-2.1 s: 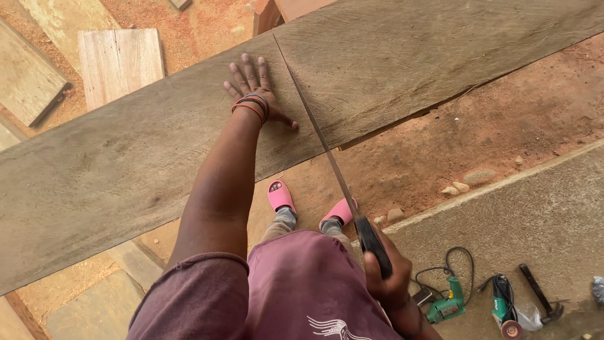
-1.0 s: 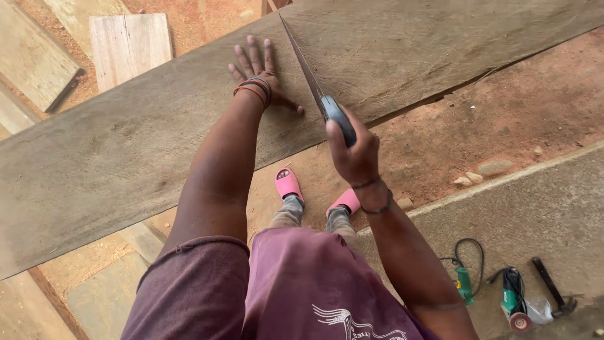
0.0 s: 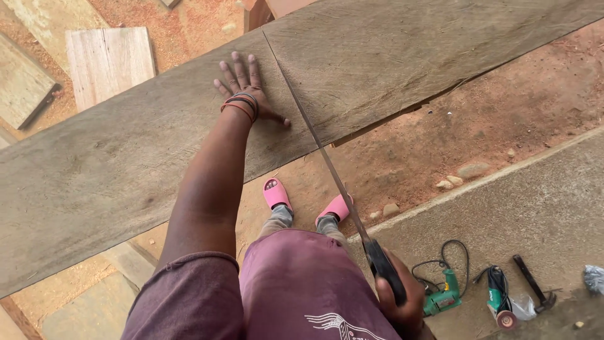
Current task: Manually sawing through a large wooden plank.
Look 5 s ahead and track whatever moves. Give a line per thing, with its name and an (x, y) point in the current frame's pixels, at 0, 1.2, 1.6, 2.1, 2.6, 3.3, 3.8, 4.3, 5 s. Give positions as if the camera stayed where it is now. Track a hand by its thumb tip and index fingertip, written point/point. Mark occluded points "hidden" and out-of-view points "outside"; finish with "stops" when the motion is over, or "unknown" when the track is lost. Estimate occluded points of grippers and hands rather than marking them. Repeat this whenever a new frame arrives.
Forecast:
hand saw with black handle: (343, 194) (293, 92) (341, 190) (314, 134) (295, 96) (306, 123) (343, 195) (298, 97) (291, 88)
right hand: (379, 274)/(383, 247) (308, 123)/(314, 108) (377, 272)/(381, 246) (342, 192)/(345, 170) (316, 141)/(322, 125) (326, 168)/(332, 150) (379, 278)/(385, 251) (319, 143)/(325, 124) (308, 121)/(316, 105)

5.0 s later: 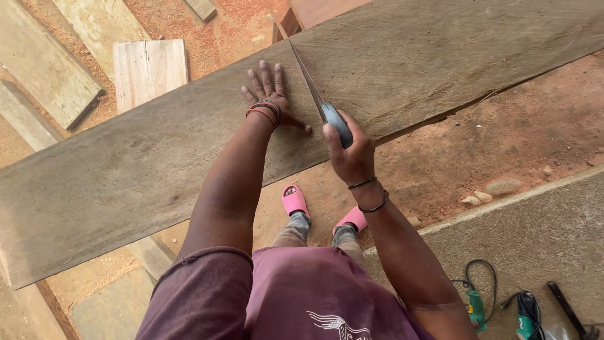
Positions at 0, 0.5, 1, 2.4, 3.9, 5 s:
hand saw with black handle: (316, 96) (342, 161) (353, 177) (331, 128) (328, 114) (348, 174)
right hand: (331, 129)/(340, 113) (369, 220)/(372, 200) (383, 253)/(388, 229) (351, 181)/(356, 160) (345, 163)/(352, 144) (376, 243)/(383, 219)

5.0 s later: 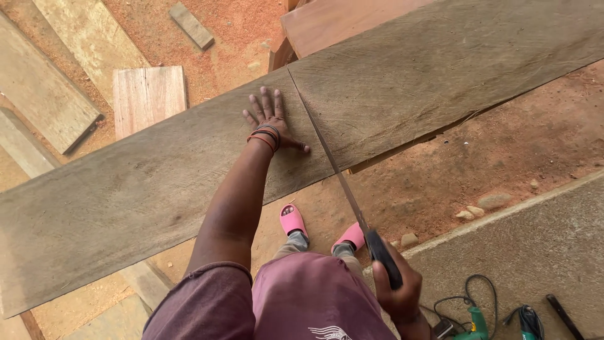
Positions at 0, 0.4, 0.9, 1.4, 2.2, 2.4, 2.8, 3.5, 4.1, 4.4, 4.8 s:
hand saw with black handle: (346, 191) (310, 111) (325, 137) (359, 217) (363, 222) (334, 154) (348, 185) (337, 156) (315, 111) (356, 216) (311, 112)
right hand: (376, 256)/(382, 233) (331, 160)/(338, 143) (344, 180)/(348, 163) (384, 283)/(388, 258) (388, 289)/(393, 264) (349, 203)/(356, 183) (369, 240)/(369, 219) (355, 211)/(358, 191) (327, 146)/(334, 132) (395, 299)/(398, 276) (323, 144)/(328, 131)

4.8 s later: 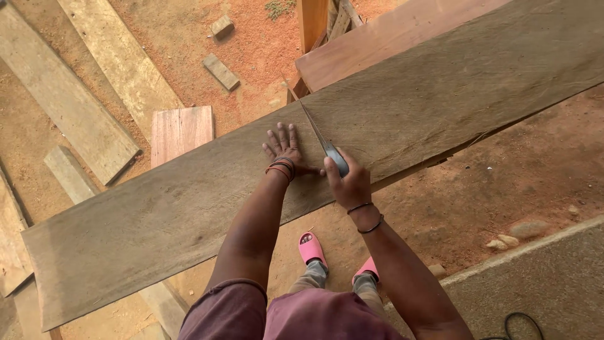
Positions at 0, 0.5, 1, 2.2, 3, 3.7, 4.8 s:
hand saw with black handle: (319, 137) (363, 224) (344, 186) (328, 151) (326, 150) (342, 179) (333, 164)
right hand: (331, 164)/(336, 154) (392, 283)/(397, 260) (370, 240)/(374, 220) (346, 191)/(351, 175) (343, 184)/(347, 171) (364, 225)/(368, 207) (354, 210)/(358, 193)

